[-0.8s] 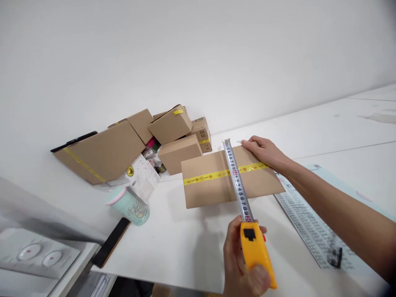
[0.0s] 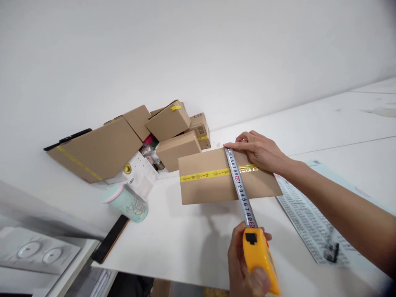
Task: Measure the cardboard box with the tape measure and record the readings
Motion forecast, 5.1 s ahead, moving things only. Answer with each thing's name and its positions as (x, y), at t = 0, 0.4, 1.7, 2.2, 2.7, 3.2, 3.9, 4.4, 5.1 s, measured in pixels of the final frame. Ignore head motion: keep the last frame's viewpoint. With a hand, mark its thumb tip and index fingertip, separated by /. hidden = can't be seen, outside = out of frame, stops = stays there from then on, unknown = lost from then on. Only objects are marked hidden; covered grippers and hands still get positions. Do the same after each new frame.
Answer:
plain cardboard box with yellow tape stripe: (228, 175) (227, 175) (218, 184) stops
yellow tape measure: (259, 258) (261, 252) outside outside (243, 246) (240, 239) stops
black and clear pen: (332, 243) (332, 243) (332, 243) (332, 243) (321, 229) outside outside outside outside
left hand: (260, 274)/(249, 225) (272, 272)/(254, 224) unknown
right hand: (243, 145)/(224, 147) (243, 145)/(224, 147) outside (372, 263)/(343, 243) (347, 215)/(351, 231) (358, 236)/(361, 242) (357, 244)/(375, 263) (352, 243)/(375, 263) (353, 241)/(376, 262)

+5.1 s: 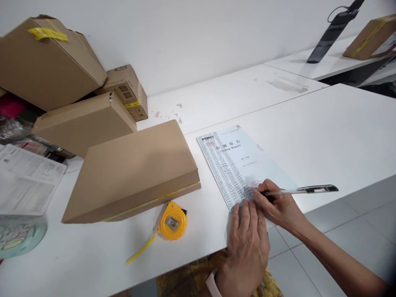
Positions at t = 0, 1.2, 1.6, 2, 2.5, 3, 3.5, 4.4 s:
black and clear pen: (296, 191) (296, 188) (297, 188) (296, 189) (297, 189) (297, 187) (298, 188) (282, 192)
right hand: (252, 190)/(261, 198) (253, 190)/(263, 198) (254, 190)/(264, 197) (253, 190)/(263, 197) (253, 189)/(264, 197) (254, 189)/(266, 197) (255, 188)/(266, 196) (278, 175)/(265, 169)

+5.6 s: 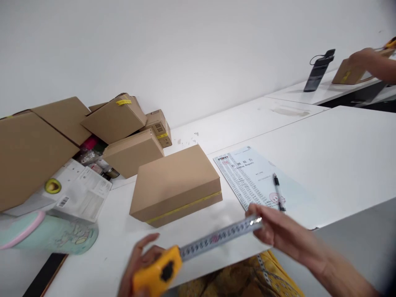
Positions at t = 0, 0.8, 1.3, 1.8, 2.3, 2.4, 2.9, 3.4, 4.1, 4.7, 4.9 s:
plain cardboard box with yellow tape stripe: (176, 186) (176, 186) (176, 186) (176, 186) (176, 186) (176, 186) (176, 186) (176, 186) (176, 186) (186, 182) (182, 177)
yellow tape measure: (158, 273) (106, 196) (119, 191) (117, 197) (188, 212) (193, 204) (192, 206) (188, 224) (165, 244) (123, 239) (137, 245)
left hand: (132, 272)/(144, 232) (100, 187)/(111, 188) (113, 183)/(122, 182) (98, 201)/(119, 189) (161, 213)/(186, 205) (164, 204)/(187, 199) (170, 199)/(188, 198) (164, 215)/(186, 209) (149, 250)/(156, 220) (107, 249)/(118, 219) (127, 257)/(129, 216)
right hand: (256, 210)/(253, 221) (199, 151)/(207, 159) (196, 156)/(205, 163) (193, 147)/(203, 151) (168, 147)/(174, 153) (171, 145)/(174, 152) (171, 152)/(175, 157) (173, 152)/(177, 157) (184, 135)/(185, 142) (202, 153)/(204, 148) (196, 142)/(199, 145)

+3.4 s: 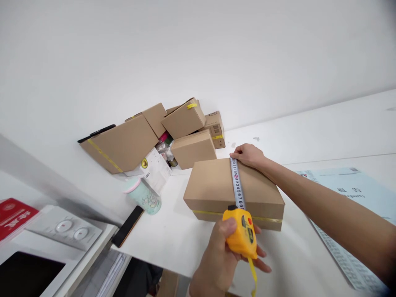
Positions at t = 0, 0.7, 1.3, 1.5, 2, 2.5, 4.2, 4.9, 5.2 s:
plain cardboard box with yellow tape stripe: (233, 193) (233, 193) (248, 190) (244, 183) (244, 180) (244, 181) (234, 187) stops
yellow tape measure: (240, 233) (218, 240) (184, 217) (195, 228) (259, 266) (267, 273) outside (244, 236) (245, 241)
left hand: (231, 216)/(249, 219) (215, 240)/(215, 215) (183, 222)/(186, 201) (201, 237)/(195, 202) (273, 287)/(261, 239) (286, 296)/(265, 244) outside/(283, 265) (285, 266)/(284, 247) outside
right hand: (232, 154)/(235, 159) (251, 138)/(250, 146) (277, 162)/(277, 157) (270, 148)/(271, 152) (264, 152)/(244, 144) (260, 154)/(236, 151) outside outside outside

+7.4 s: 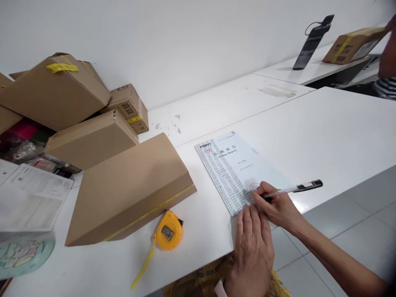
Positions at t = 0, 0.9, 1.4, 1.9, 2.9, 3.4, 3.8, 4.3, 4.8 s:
black and clear pen: (286, 191) (287, 189) (288, 188) (287, 188) (290, 188) (288, 187) (289, 188) (289, 187) (297, 188)

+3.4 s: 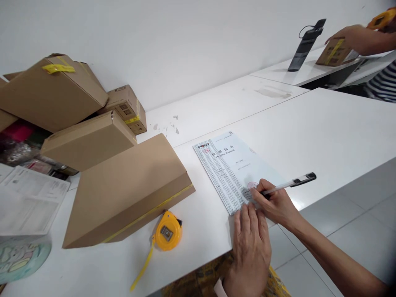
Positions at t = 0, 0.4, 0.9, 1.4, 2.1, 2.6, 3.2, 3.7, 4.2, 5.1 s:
yellow tape measure: (167, 232) (167, 232) (167, 232) (167, 232) (170, 231) (177, 256) (14, 230) (44, 218) (80, 285) (159, 236)
black and clear pen: (284, 185) (285, 186) (285, 185) (292, 186) (250, 186) (238, 195) stops
left hand: (256, 231)/(258, 210) (257, 231)/(258, 210) (256, 231)/(258, 210) (256, 231)/(258, 209) (175, 235)/(159, 223) (173, 277)/(164, 228) outside/(34, 214) (39, 204)/(59, 203) outside/(94, 254) (91, 269)/(147, 231)
right hand: (249, 189)/(263, 199) (251, 188)/(263, 198) (251, 189)/(264, 198) (253, 185)/(265, 196) (252, 169)/(240, 164) (191, 217)/(183, 241) (168, 147)/(178, 155) (163, 150)/(173, 161) (147, 131)/(159, 143) (125, 149)/(133, 156)

